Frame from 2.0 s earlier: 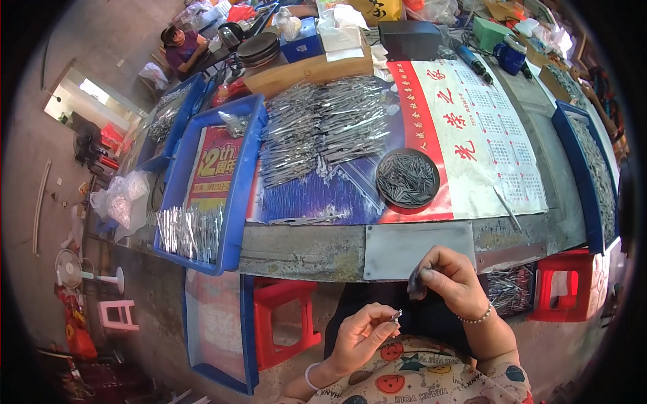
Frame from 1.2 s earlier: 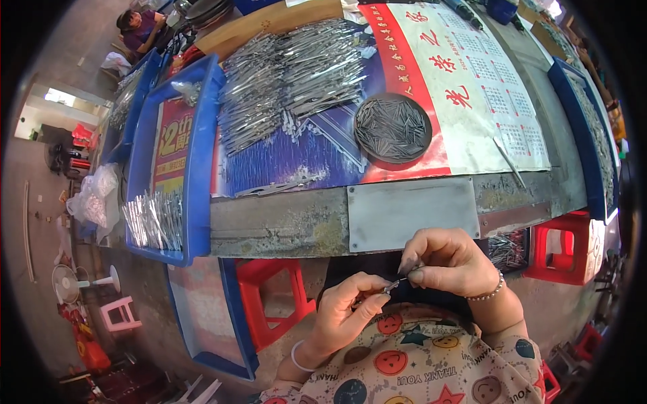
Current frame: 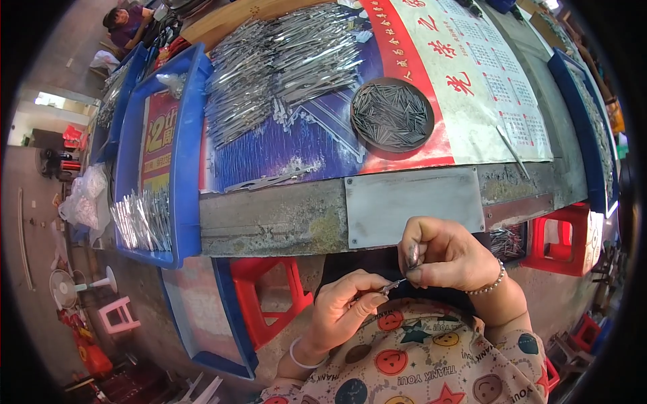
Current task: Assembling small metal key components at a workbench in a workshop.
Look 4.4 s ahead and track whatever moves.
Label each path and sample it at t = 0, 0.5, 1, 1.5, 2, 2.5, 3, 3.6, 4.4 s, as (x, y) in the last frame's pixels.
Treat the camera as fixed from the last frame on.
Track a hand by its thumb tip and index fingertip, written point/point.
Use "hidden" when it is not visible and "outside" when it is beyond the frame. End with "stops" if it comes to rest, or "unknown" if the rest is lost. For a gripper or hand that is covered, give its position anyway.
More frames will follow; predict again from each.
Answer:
slim silver metal part: (390, 287) (396, 296) (403, 287) (402, 291) (402, 291) (398, 282) (261, 181) hidden hidden
slim silver metal part: (273, 180) (273, 180) (273, 180) (273, 180) (273, 180) (273, 180) (273, 180) (279, 178) (384, 285)
left hand: (382, 296)/(385, 287) (387, 305)/(389, 296) (390, 295)/(391, 285) (387, 299)/(389, 290) (390, 300)/(391, 288) (385, 294)/(385, 281) (275, 183)/(265, 167) (283, 177)/(272, 170) (386, 292)/(389, 276)
right hand: (410, 280)/(412, 260) (420, 287)/(416, 276) (419, 274)/(427, 274) (412, 283)/(422, 283) (411, 282)/(424, 285) (410, 273)/(416, 276) (445, 218)/(450, 219) (429, 171)/(431, 164) (418, 111)/(416, 101)

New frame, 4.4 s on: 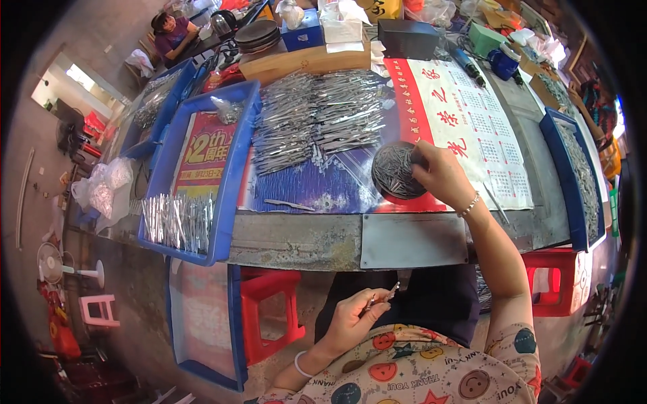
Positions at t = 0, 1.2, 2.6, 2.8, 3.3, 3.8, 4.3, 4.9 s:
slim silver metal part: (385, 295) (413, 306) (411, 310) (409, 306) (397, 310) (373, 299) (385, 318) (386, 320)
slim silver metal part: hidden hidden hidden hidden hidden (386, 308) (402, 307) (404, 307)
left hand: (385, 306)/(388, 294) (407, 316)/(410, 307) (397, 326)/(405, 313) (397, 322)/(404, 308) (402, 312)/(402, 304) (393, 304)/(393, 305) (400, 315)/(402, 301) (395, 320)/(403, 303)
right hand: (420, 167)/(420, 160) (433, 303)/(430, 295) (427, 315)/(426, 306) (421, 308)/(426, 298) (407, 301)/(404, 290) (402, 312)/(405, 300) (420, 292)/(425, 292) (417, 291)/(422, 293)

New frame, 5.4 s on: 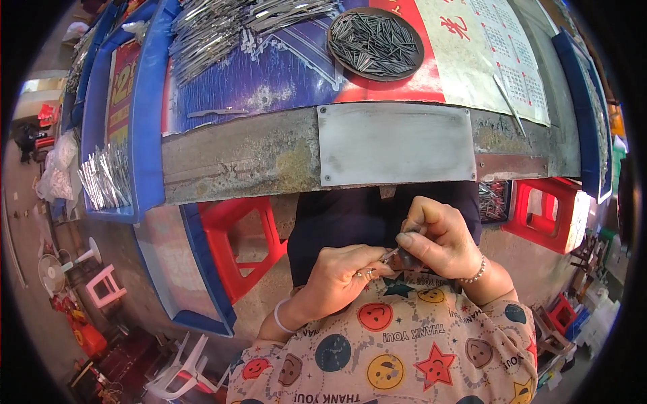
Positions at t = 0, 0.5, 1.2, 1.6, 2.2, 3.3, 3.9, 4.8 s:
slim silver metal part: (365, 274) (373, 266) hidden hidden (241, 224) hidden (300, 233) (353, 253)
slim silver metal part: (389, 255) (394, 241) (390, 241) (389, 240) (248, 189) hidden hidden hidden
slim silver metal part: (216, 112) (216, 112) (216, 112) (216, 112) (216, 112) (217, 119) (328, 235) (389, 230)
left hand: (381, 268)/(389, 251) (386, 256)/(384, 244) (379, 252)/(376, 237) (381, 250)/(372, 237) (256, 199)/(262, 197) (222, 133)/(211, 133) (337, 245)/(333, 212) (385, 249)/(384, 231)
right hand: (399, 238)/(414, 237) (414, 229)/(418, 228) (403, 231)/(410, 232) (400, 231)/(410, 234) (437, 182)/(435, 181) (401, 52)/(404, 44) (393, 45)/(394, 41) (428, 203)/(424, 202)

